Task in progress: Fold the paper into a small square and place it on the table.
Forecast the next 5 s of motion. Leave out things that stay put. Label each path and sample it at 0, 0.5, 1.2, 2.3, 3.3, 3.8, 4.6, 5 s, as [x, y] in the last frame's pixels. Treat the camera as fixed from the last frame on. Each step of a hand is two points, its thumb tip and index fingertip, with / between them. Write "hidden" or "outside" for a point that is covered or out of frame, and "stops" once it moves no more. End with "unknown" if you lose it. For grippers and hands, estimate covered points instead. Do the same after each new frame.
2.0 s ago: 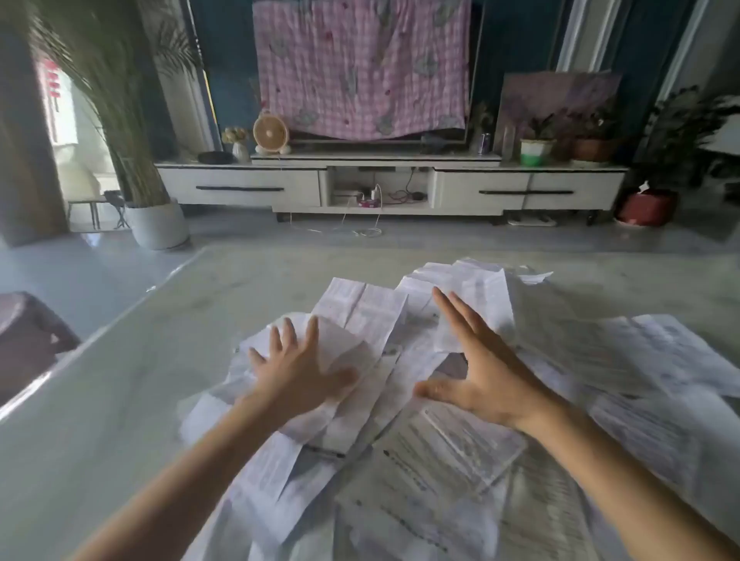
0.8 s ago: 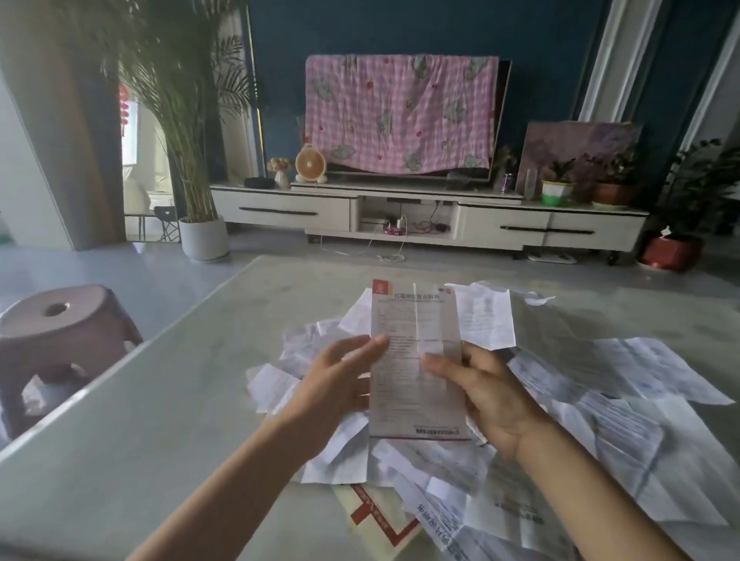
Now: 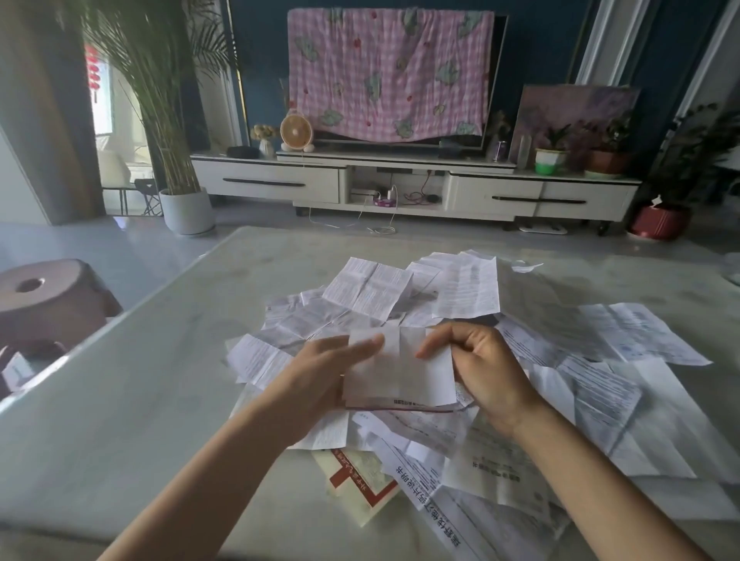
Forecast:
white leaflet with red logo: [400, 368] [427, 348] [442, 341] [432, 409] [423, 436] [425, 434] [458, 352] [452, 367]
left hand: [383, 342]/[401, 359] [415, 357]/[412, 350] [406, 335]/[415, 342] [434, 393]/[427, 375] [438, 370]/[435, 379] [428, 363]/[417, 375] [427, 353]/[432, 350] [405, 327]/[428, 341]
right hand: [433, 350]/[413, 363] [431, 326]/[434, 335] [449, 339]/[444, 336] [430, 412]/[428, 378] [420, 424]/[420, 398] [429, 415]/[425, 398] [451, 342]/[442, 340] [472, 368]/[459, 372]

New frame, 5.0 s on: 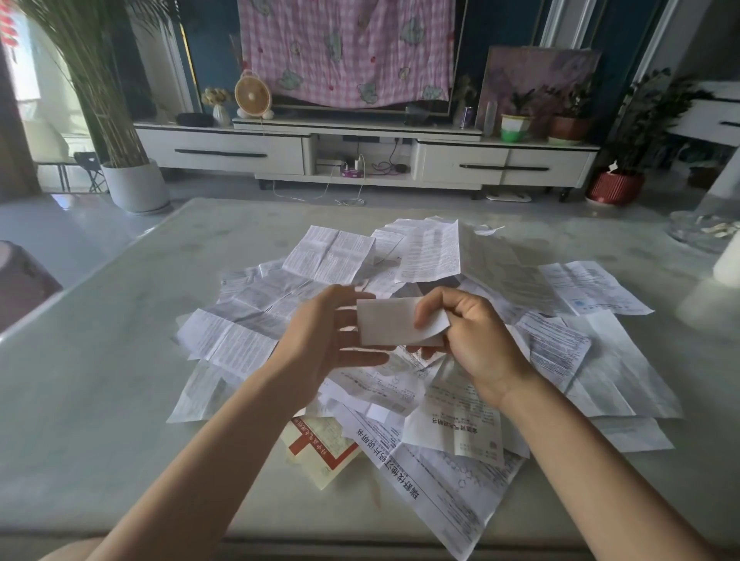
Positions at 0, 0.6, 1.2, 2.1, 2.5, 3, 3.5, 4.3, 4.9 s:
white leaflet with red logo: [400, 322] [405, 328] [542, 327] [701, 348] stops
large densely printed white leaflet: [583, 289] [583, 289] [583, 289] [583, 289] [573, 283] [545, 187] [458, 251] [449, 279] [423, 294]
left hand: [360, 289]/[385, 303] [399, 304]/[402, 320] [505, 306]/[523, 335] [546, 330]/[570, 344] [489, 325]/[507, 311] [520, 228]/[536, 251] [482, 67]/[496, 127] [458, 218]/[441, 177] [374, 276]/[389, 295]
right hand: [430, 327]/[415, 331] [396, 313]/[409, 315] [584, 322]/[585, 315] [645, 334]/[627, 332] [655, 299]/[642, 266] [616, 194]/[634, 129] [562, 158]/[573, 135] [511, 211]/[499, 205] [448, 289]/[439, 285]

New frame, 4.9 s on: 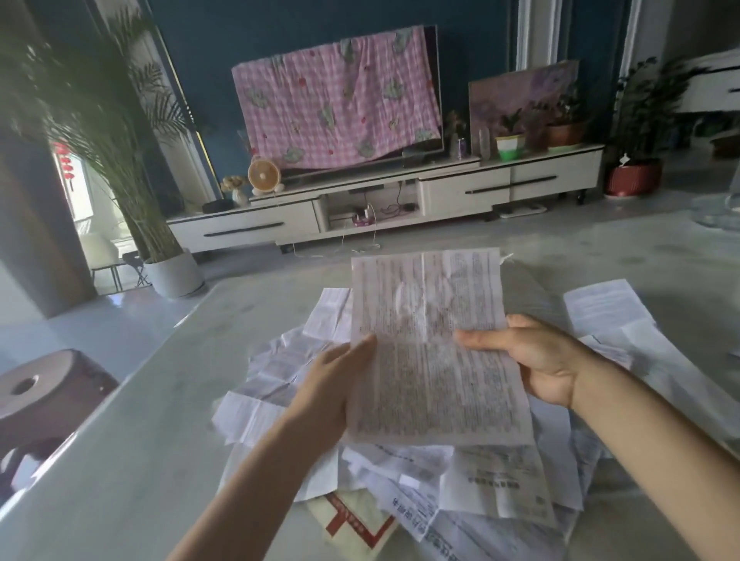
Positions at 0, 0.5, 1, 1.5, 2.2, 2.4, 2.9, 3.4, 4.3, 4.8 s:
large densely printed white leaflet: [435, 345] [422, 351] [419, 394] [434, 374] [434, 409] [426, 404] [411, 401] [500, 359] outside outside
left hand: [380, 339]/[398, 354] [368, 371]/[388, 379] [376, 391]/[382, 376] [350, 339]/[406, 367] [370, 374]/[393, 378] [389, 364]/[416, 380] [386, 378]/[387, 376] [465, 363]/[480, 361] [580, 371]/[608, 375] [517, 374]/[560, 382]
right hand: [450, 342]/[448, 332] [449, 353]/[438, 343] [479, 371]/[446, 365] [434, 364]/[429, 351] [440, 380]/[433, 382] [439, 390]/[432, 397] [428, 404]/[415, 376] [530, 364]/[528, 356] outside outside

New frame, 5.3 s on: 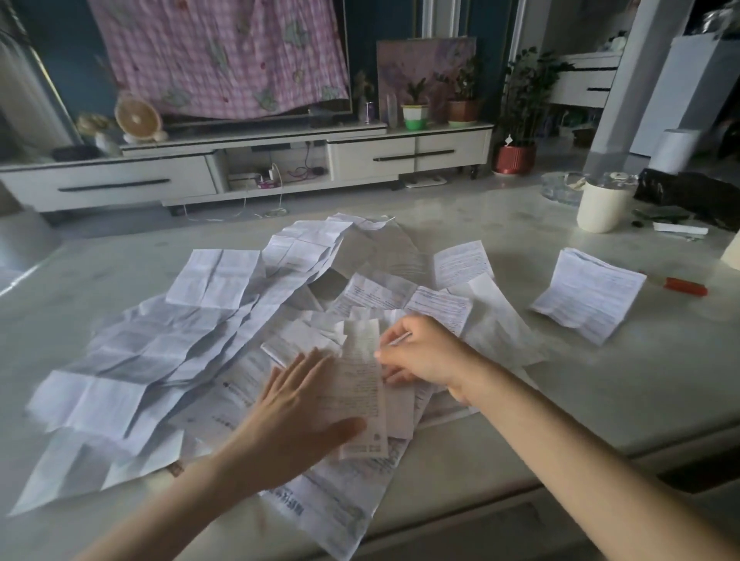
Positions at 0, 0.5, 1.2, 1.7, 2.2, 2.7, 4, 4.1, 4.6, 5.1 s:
narrow cream leaflet: [353, 393] [348, 392] [381, 309] [339, 355] [338, 384] [317, 396] [292, 422] [299, 420] [290, 345] [313, 383]
left hand: [358, 429]/[334, 331] [321, 390]/[335, 346] [318, 318]/[341, 313] [296, 354]/[312, 345] [278, 332]/[332, 359] [293, 372]/[306, 375] [277, 364]/[281, 363] [287, 367]/[296, 367] [270, 369]/[273, 359] [288, 376]/[294, 370]
right hand: [375, 356]/[378, 350] [353, 363]/[371, 336] [402, 291]/[390, 281] [353, 351]/[336, 337] [375, 347]/[326, 354] [314, 330]/[314, 356] [272, 382]/[284, 354] [274, 392]/[280, 381] [308, 334]/[307, 334] [349, 362]/[317, 379]

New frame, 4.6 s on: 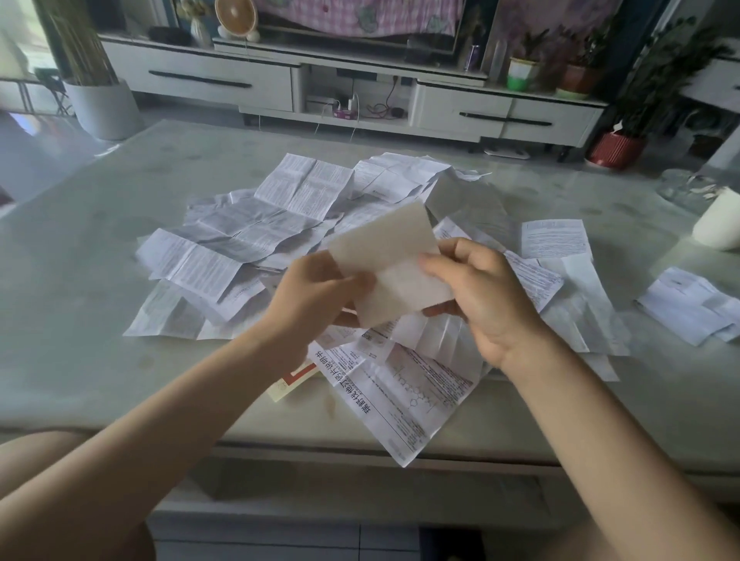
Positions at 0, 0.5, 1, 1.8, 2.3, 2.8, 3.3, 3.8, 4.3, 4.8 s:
narrow cream leaflet: [388, 264] [402, 305] [432, 338] [499, 336] [668, 345] [680, 349] stops
small white leaflet with round logo: [384, 257] [384, 257] [384, 257] [384, 257] [384, 257] [384, 257] [384, 257] [393, 242] [392, 293] [384, 303]
left hand: [370, 279]/[379, 269] [388, 290]/[395, 286] [427, 309]/[430, 316] [464, 307]/[489, 315] [498, 296]/[528, 303] [387, 265]/[417, 258] [378, 326]/[380, 286] [376, 254]/[342, 197] [346, 249]/[381, 274] [364, 273]/[367, 286]
right hand: [414, 256]/[418, 254] [445, 295]/[422, 299] [432, 307]/[435, 313] [520, 319]/[537, 326] [702, 351]/[702, 364] [620, 289]/[603, 289] [420, 283]/[395, 280] [411, 225]/[407, 235] [407, 279]/[393, 271] [387, 293]/[391, 272]

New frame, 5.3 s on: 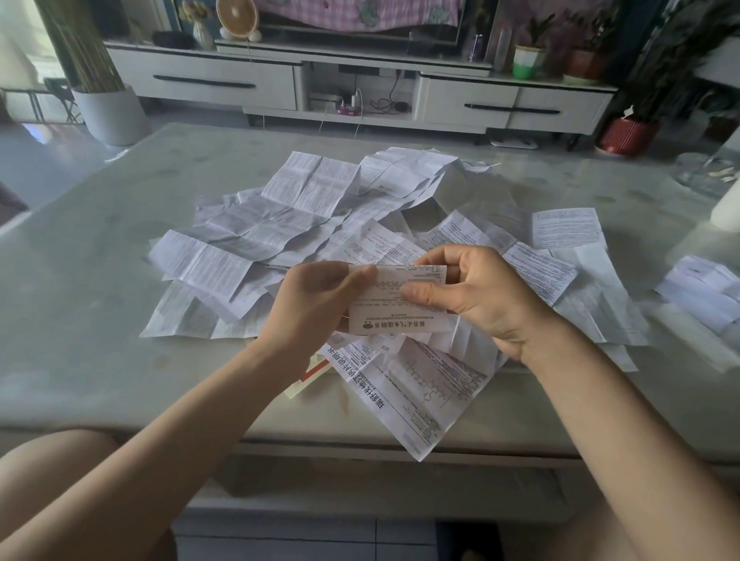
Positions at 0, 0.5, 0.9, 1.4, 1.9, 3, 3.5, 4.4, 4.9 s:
small white leaflet with round logo: [399, 300] [408, 324] [408, 314] [401, 335] [400, 268] [720, 342] [718, 335] stops
thin white printed sheet: [372, 246] [372, 246] [372, 246] [372, 246] [372, 246] [372, 246] [372, 246] [395, 221] [386, 251]
left hand: [372, 267]/[379, 288] [394, 285]/[392, 305] [386, 272]/[387, 291] [378, 287]/[386, 299] [390, 288]/[402, 285] [438, 328]/[442, 313] [361, 283]/[363, 256] [338, 220]/[303, 180] [335, 255]/[357, 242]
right hand: [398, 296]/[409, 274] [388, 291]/[394, 293] [431, 285]/[433, 286] [394, 303]/[394, 303] [420, 255]/[415, 259] [726, 336]/[725, 339] [521, 281]/[513, 285] [424, 220]/[427, 205] [407, 264]/[401, 242]

